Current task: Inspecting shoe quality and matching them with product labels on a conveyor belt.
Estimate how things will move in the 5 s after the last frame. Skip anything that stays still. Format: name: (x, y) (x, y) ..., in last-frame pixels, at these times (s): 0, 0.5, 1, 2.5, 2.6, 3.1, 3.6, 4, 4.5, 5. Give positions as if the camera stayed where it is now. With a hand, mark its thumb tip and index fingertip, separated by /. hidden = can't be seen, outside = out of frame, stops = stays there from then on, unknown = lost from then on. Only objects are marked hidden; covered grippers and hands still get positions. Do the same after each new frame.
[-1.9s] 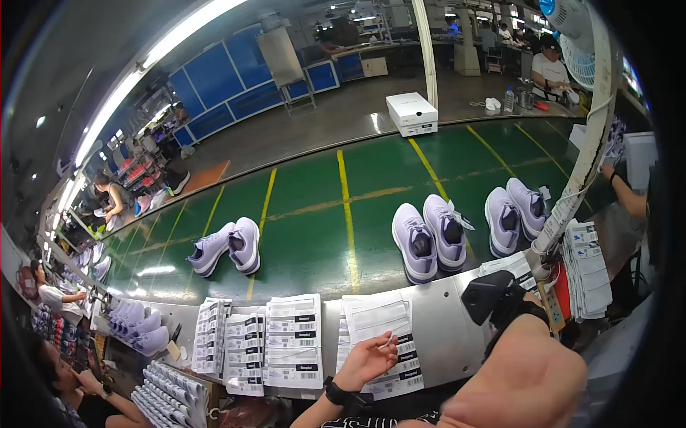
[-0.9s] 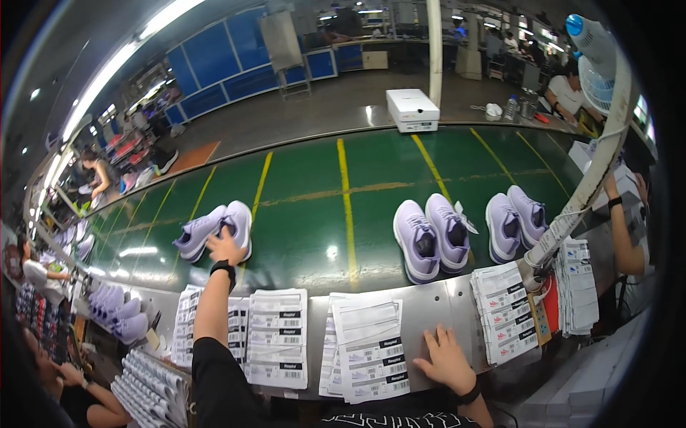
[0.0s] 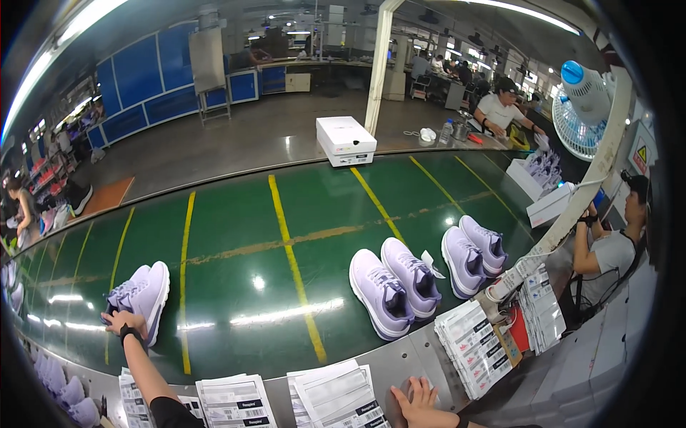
lavender sneaker: (129, 292) (156, 337) (375, 400) (351, 403) (350, 404) (360, 425) (356, 423) (346, 417) (354, 420) outside
lavender sneaker: (150, 300) (220, 349) (394, 404) (390, 399) (387, 400) (397, 417) (392, 413) (383, 405) (405, 413) (430, 406)
left hand: (141, 336)/(127, 324) (168, 329)/(152, 319) outside outside outside/(320, 399) outside/(326, 418) outside/(325, 425) outside/(332, 402) outside/(318, 414) outside/(316, 427)
right hand: outside/(396, 388) outside/(389, 396) outside/(413, 383) (412, 418)/(409, 410) (410, 420)/(402, 415) (424, 422)/(423, 395) (426, 422)/(422, 397) (414, 427)/(414, 396) (444, 418)/(433, 394) (466, 415)/(463, 404)

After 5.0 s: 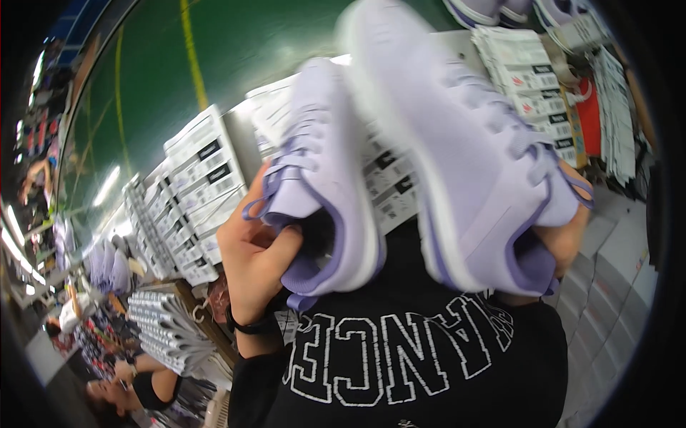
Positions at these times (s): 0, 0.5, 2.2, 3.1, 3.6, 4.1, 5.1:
lavender sneaker: (322, 182) (407, 189) outside stops
lavender sneaker: (466, 155) (550, 136) outside stops
barcode product label: (207, 187) (207, 187) (207, 187) (193, 194) (237, 165) outside hidden
left hand: (291, 228)/(271, 163) (312, 260)/(324, 155) (172, 196)/(168, 183) (185, 218)/(182, 219) (192, 201)/(187, 200) (314, 190)/(316, 161) (332, 145)/(347, 141)
right hand: (522, 203)/(522, 174) (572, 185)/(569, 169) (308, 90)/(293, 55) (195, 146)/(220, 139) (279, 132)/(291, 112) outside unknown

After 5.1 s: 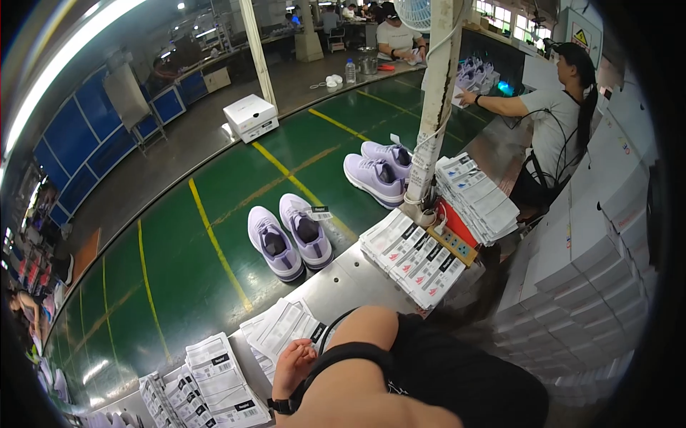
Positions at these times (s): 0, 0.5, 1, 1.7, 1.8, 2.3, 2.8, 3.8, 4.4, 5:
left hand: (300, 347)/(309, 342) (258, 347)/(268, 338) (260, 324)/(270, 312) (262, 313)/(281, 300) (262, 314)/(281, 301) (267, 317)/(281, 304) (256, 314)/(280, 302) (253, 320)/(272, 307) (244, 319)/(272, 308) (250, 320)/(271, 311)

